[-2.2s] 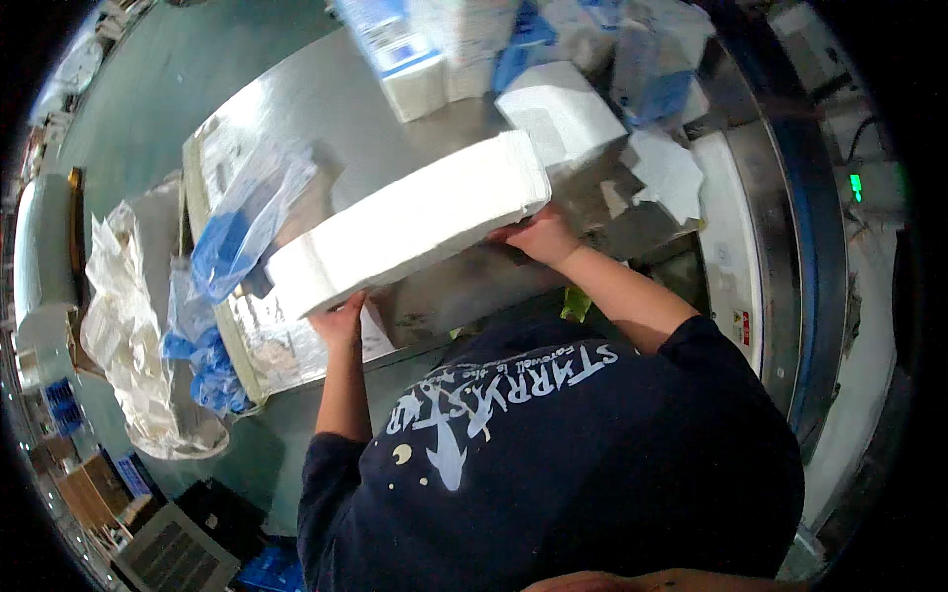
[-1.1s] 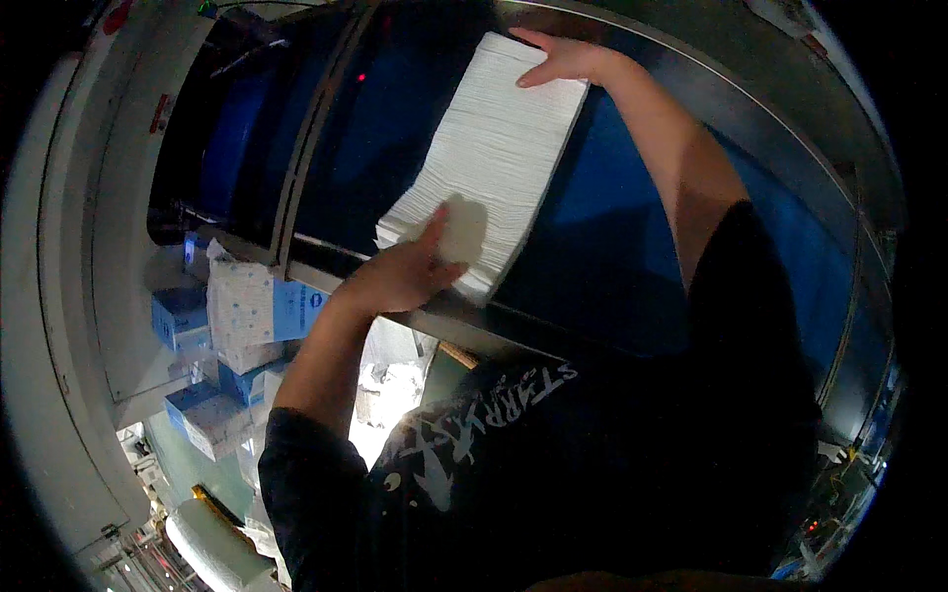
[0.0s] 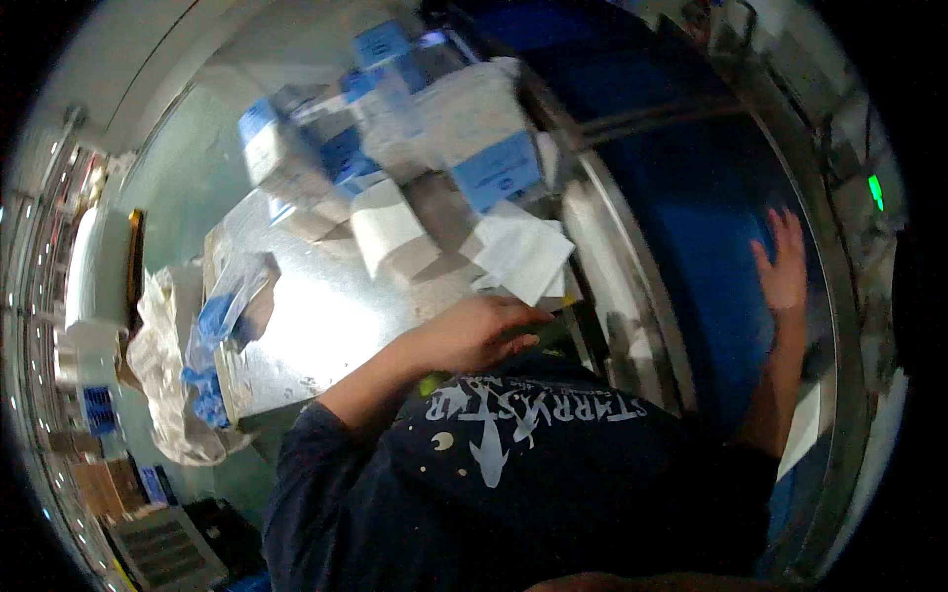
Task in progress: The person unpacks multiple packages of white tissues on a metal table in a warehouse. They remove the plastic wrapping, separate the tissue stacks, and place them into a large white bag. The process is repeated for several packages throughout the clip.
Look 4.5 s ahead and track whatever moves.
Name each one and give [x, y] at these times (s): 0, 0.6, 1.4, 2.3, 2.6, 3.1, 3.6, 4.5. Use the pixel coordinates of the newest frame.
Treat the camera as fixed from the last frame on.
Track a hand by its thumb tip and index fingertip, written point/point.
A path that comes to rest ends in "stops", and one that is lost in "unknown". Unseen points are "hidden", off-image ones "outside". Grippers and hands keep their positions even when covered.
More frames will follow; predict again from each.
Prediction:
empty clear and blue plastic wrapper: [230, 303] [230, 303] [246, 348] [286, 368] [294, 378] [240, 372] hidden hidden
blue and white tissue package wrapper with orange tab: [279, 160] [279, 160] [306, 182] [292, 233] [286, 244] [286, 299] [272, 352] [265, 344]
left hand: [527, 344]/[544, 318] [290, 377]/[283, 355] [243, 374]/[238, 367] [307, 380]/[313, 372] [308, 385]/[314, 379] [258, 402]/[261, 399] [260, 379]/[233, 343] [232, 347]/[229, 325]
right hand: [752, 246]/[765, 211] [303, 152]/[294, 108] [318, 196]/[316, 182] [301, 254]/[285, 205] [294, 263]/[276, 219] [299, 316]/[276, 279] [270, 348]/[264, 331] [299, 318]/[303, 289]

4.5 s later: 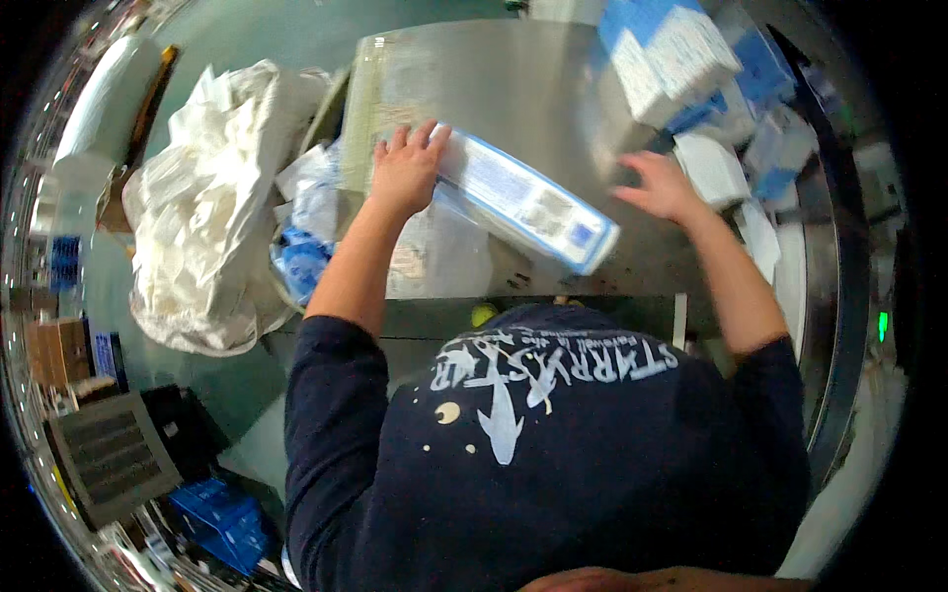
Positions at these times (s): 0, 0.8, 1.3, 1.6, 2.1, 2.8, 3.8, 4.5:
blue and white tissue package wrapper with orange tab: [518, 200] [519, 191] [504, 190] [515, 228] [545, 206] [520, 122] stops
long white tissue stack: hidden [534, 203] [524, 215] [546, 237] [567, 218] [575, 240] [629, 185] [642, 248]
left hand: [444, 182]/[463, 147] [478, 242]/[478, 237] [503, 295]/[506, 288] [447, 321]/[446, 319] [491, 180]/[490, 153] [464, 224]/[451, 198] [558, 174]/[523, 132] [592, 231]/[567, 197]
right hand: [626, 197]/[630, 167] [575, 177]/[548, 150] [589, 277]/[587, 263] [641, 246]/[643, 244] [646, 248]/[642, 230] [661, 269]/[679, 244] [700, 223]/[716, 199] [685, 285]/[706, 256]

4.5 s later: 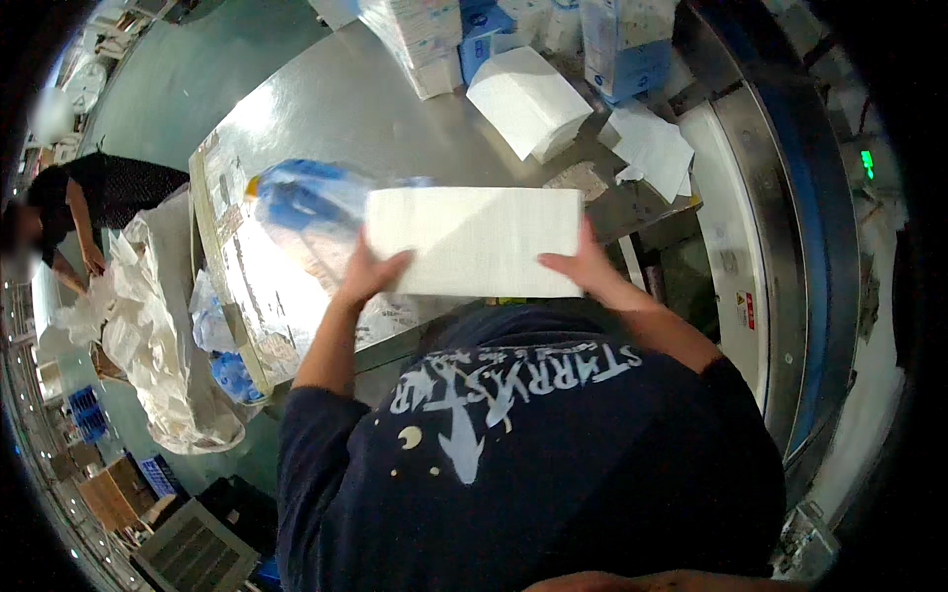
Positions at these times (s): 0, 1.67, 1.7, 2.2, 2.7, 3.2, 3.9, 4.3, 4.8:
long white tissue stack: [474, 241] [384, 211] [392, 206] [381, 210] [365, 219] [365, 219] [371, 223] [373, 228] [366, 235]
small bunch of white tissues: [527, 101] [527, 101] [527, 101] [524, 103] [525, 110] [517, 116] [663, 174] [558, 223] [512, 203]
loose white tissue sheet: hidden [692, 81] [708, 112] [653, 141] stops
left hand: [408, 254]/[381, 225] [504, 246]/[503, 205] [506, 246]/[505, 205] [503, 246]/[503, 206] [507, 245]/[504, 206] [505, 244]/[504, 204] [504, 242]/[502, 204] [495, 247]/[496, 209] [490, 255]/[495, 216]
right hand: [542, 258]/[567, 207] [684, 83]/[690, 81] [690, 105]/[696, 101] [530, 117]/[537, 72] [537, 119]/[540, 77] [531, 127]/[525, 84] [671, 178]/[660, 137] [610, 194]/[566, 194] [509, 214]/[531, 171]

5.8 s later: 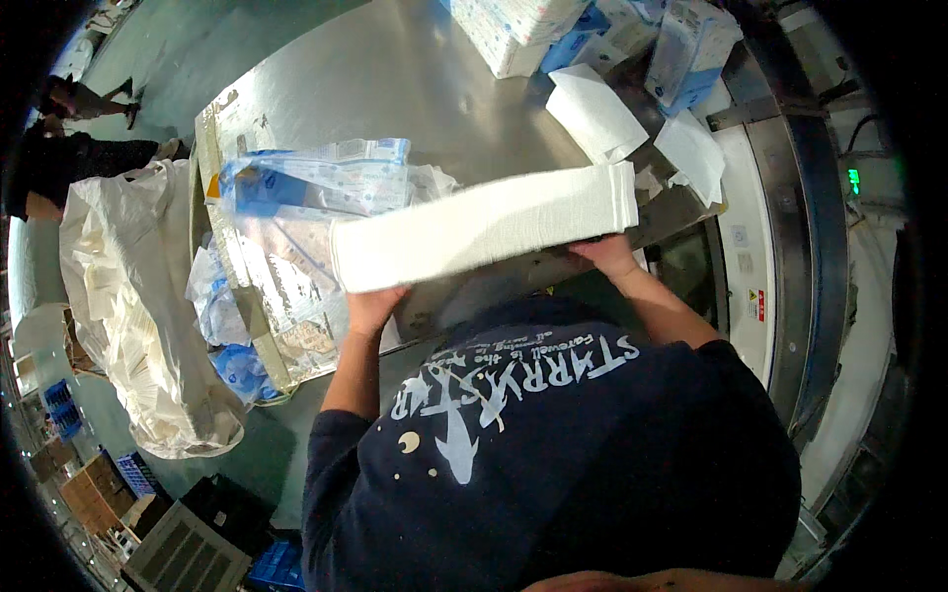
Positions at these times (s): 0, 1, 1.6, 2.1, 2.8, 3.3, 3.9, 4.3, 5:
long white tissue stack: [486, 225] [856, 230] [843, 218] [819, 284] [847, 348] hidden hidden hidden hidden
small bunch of white tissues: [624, 195] [849, 262] [830, 203] [828, 265] hidden hidden hidden hidden hidden
left hand: [409, 277]/[383, 246] [816, 196]/[815, 144] [794, 221]/[792, 174] [814, 271]/[815, 268] [762, 258]/[765, 244] [647, 328]/[639, 306] [715, 397]/[711, 382] [650, 470]/[648, 457] outside
right hand: [564, 241]/[577, 202] [836, 242]/[837, 240] [810, 197]/[816, 180] [813, 270]/[825, 264] [695, 346]/[690, 337] [685, 292]/[683, 280] [671, 316]/[665, 302] [622, 373]/[614, 360] [573, 436]/[563, 426]

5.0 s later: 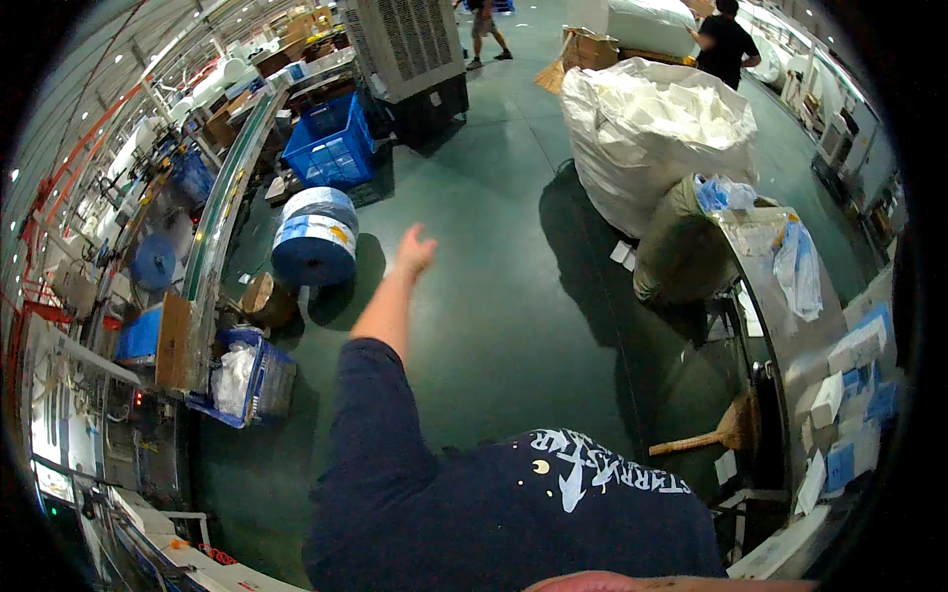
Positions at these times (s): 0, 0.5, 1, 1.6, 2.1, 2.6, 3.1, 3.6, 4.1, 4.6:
blue and white tissue package: [862, 340] [862, 340] [862, 340] [862, 340] [862, 340] [876, 338] [820, 345] [788, 374] [788, 363] [794, 369]
left hand: [440, 246]/[427, 231] [377, 204]/[360, 182] [396, 198]/[373, 172] [394, 221]/[387, 220] [613, 323]/[611, 322] [758, 299]/[758, 295] [790, 349]/[808, 322] [800, 337]/[823, 335] [795, 309]/[817, 304] [793, 316]/[816, 314]
right hand: [622, 456]/[625, 447] [636, 487]/[641, 481] [664, 493]/[668, 490] [700, 472]/[702, 466] [783, 393]/[782, 388] [876, 343]/[890, 342] [844, 381]/[852, 352] [822, 376]/[823, 375] [821, 359]/[823, 363] [840, 367]/[841, 367]

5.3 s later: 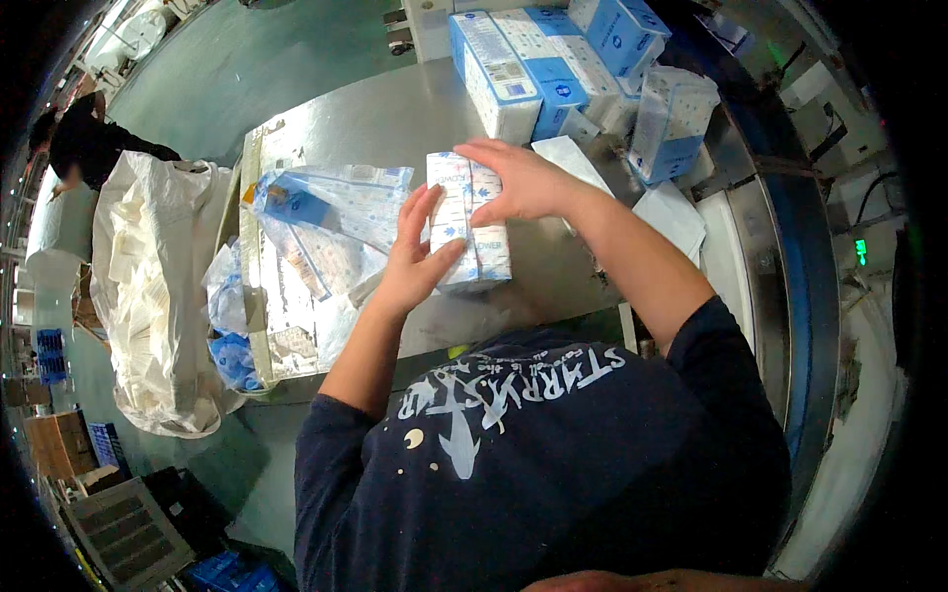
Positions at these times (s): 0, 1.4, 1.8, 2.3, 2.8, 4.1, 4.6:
blue and white tissue package: [468, 219] [511, 273] [516, 266] [482, 286] [446, 288] [471, 269] [454, 270]
left hand: [460, 245]/[439, 188] [478, 301]/[498, 227] [478, 273]/[482, 217] [469, 247]/[464, 229] [426, 248]/[423, 233] [499, 334]/[485, 311] [438, 315]/[426, 306]
right hand: [478, 215]/[465, 146] [553, 292]/[538, 263] [543, 239]/[524, 220] [476, 233]/[480, 238] [465, 240]/[474, 251] [521, 312]/[520, 299] [534, 287]/[528, 277]

